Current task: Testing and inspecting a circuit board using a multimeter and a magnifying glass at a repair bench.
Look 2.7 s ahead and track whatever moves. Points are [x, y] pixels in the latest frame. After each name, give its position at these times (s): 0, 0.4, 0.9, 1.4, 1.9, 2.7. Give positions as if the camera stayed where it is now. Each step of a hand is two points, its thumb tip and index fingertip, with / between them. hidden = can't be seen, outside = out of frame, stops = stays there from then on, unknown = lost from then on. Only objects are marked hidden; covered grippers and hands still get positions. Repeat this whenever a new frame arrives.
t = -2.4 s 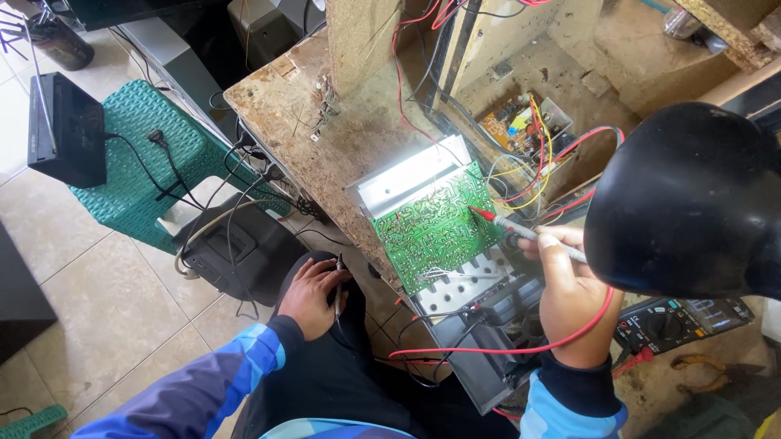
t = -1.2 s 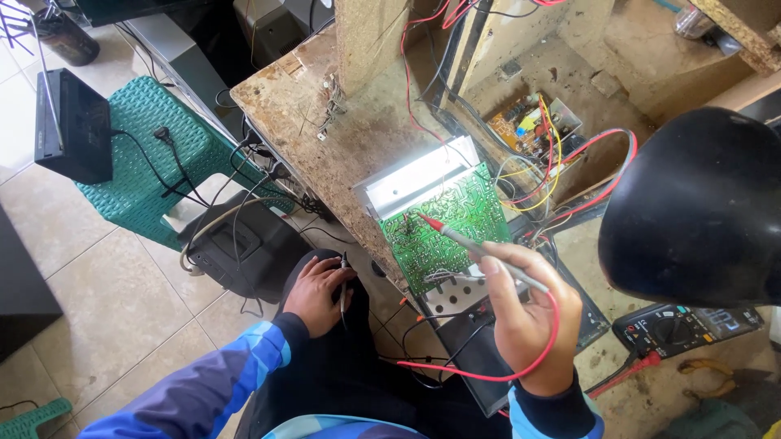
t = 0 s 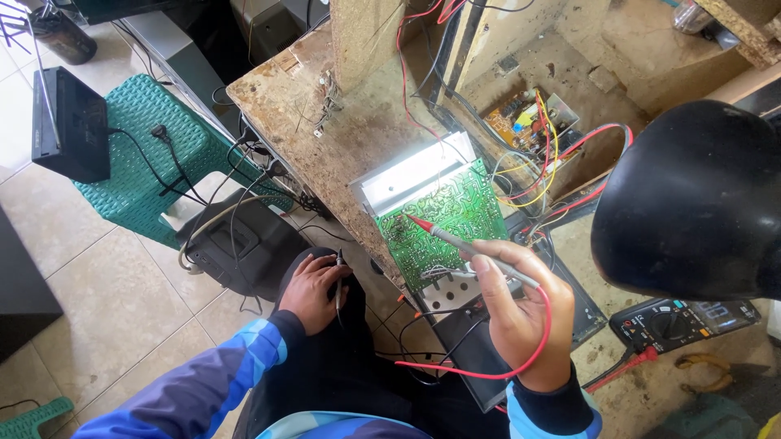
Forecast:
red-tipped multimeter probe: [473, 251] [467, 252] [476, 256] [482, 274] [487, 278] [579, 429]
grey multimeter probe with black lead: [339, 280] [339, 281] [338, 281] [337, 282] [334, 281] [278, 366]
left hand: [345, 288]/[352, 271] [345, 287]/[352, 272] [344, 288]/[351, 272] [342, 287]/[350, 273] [341, 288]/[348, 272] [274, 409]/[297, 368]
right hand: [482, 260]/[473, 250] [475, 263]/[466, 254] [485, 264]/[475, 254] [491, 276]/[479, 275] [498, 281]/[490, 276] outside

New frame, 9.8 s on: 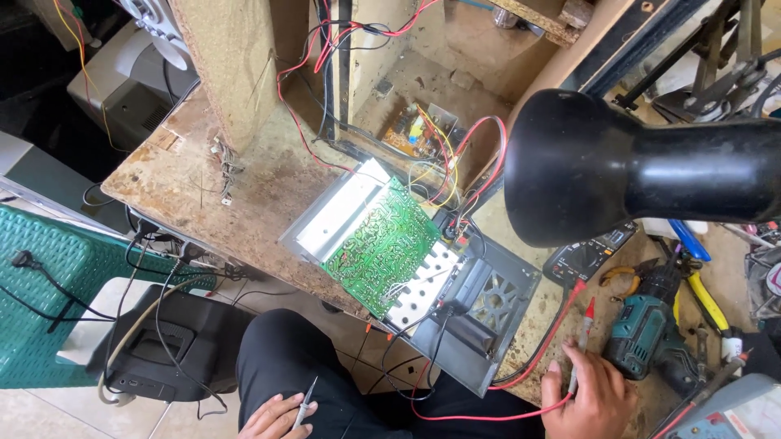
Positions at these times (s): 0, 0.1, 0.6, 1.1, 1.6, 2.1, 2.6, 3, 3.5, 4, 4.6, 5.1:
left hand: [310, 433]/[310, 432] [311, 433]/[312, 431] [312, 432]/[314, 428] [314, 430]/[313, 429] outside/[315, 426] [306, 435]/[311, 426] [306, 434]/[310, 425] [303, 416]/[316, 399] [301, 415]/[318, 399] [309, 420]/[316, 399] stops

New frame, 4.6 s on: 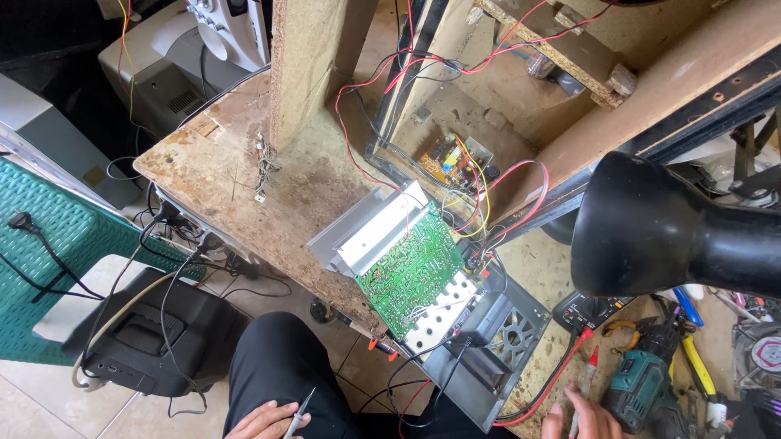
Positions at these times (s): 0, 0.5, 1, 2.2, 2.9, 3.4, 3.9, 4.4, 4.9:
red-tipped multimeter probe: [585, 391] [583, 391] [585, 392] [537, 335] [486, 264] stops
grey multimeter probe with black lead: [298, 417] [297, 416] [296, 417] [299, 411] [437, 282] [436, 276] [431, 274] [434, 275] [440, 275]
left hand: [297, 437]/[307, 414] [298, 435]/[308, 413] outside/[306, 428] [311, 410]/[321, 382] [455, 280]/[445, 271] [455, 274]/[446, 263] [448, 271]/[444, 259] [450, 272]/[445, 260] [459, 272]/[448, 261]
right hand: [557, 400]/[569, 387] [557, 400]/[569, 388] [558, 400]/[570, 388] [569, 374]/[572, 353] [526, 273]/[518, 269] [524, 270]/[516, 264] [523, 271]/[513, 263] stops

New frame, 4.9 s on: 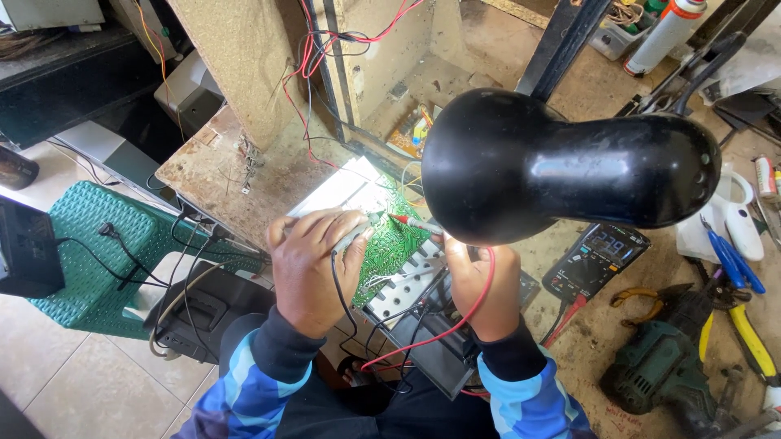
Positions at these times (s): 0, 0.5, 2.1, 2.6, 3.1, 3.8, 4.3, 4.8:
red-tipped multimeter probe: [437, 229] [437, 230] [537, 351] stops
white magnifying glass: [738, 215] [738, 215] [738, 215] [738, 215] outside [491, 354] [346, 296] [301, 309]
black desk lamp: [549, 167] [549, 167] [549, 167] [549, 167] [549, 167] [571, 165] stops
right hand: [447, 226]/[445, 223] [449, 227]/[443, 223] [579, 393]/[561, 344] outside [762, 188]/outside [471, 379]/[478, 345] [334, 337]/[337, 297] [348, 370]/[341, 334]

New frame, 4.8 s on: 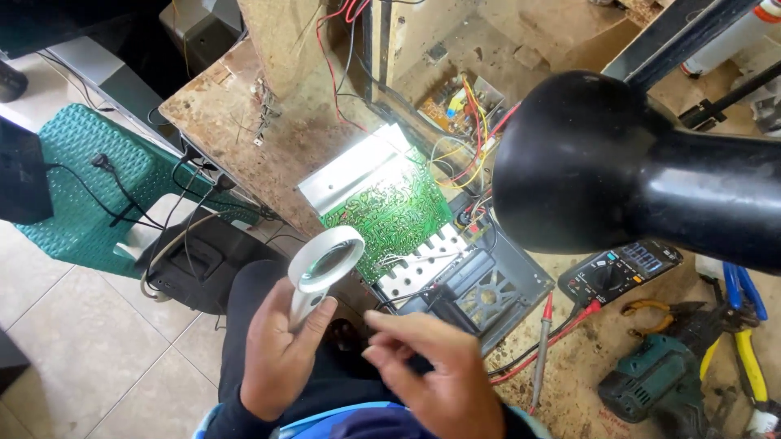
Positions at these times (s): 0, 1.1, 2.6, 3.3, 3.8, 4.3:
white magnifying glass: [316, 279] [350, 232] [387, 205] [389, 211] [391, 202] [389, 191]
left hand: [329, 302]/[320, 290] [340, 252]/[323, 220] [378, 227]/[364, 193] [380, 233]/[368, 198] [382, 223]/[368, 189] [378, 212]/[362, 179]
right hand: [369, 354]/[364, 316] [507, 222]/[519, 205] [504, 233]/[519, 206] [504, 235]/[515, 213] [503, 235]/[510, 222] [504, 235]/[508, 225]

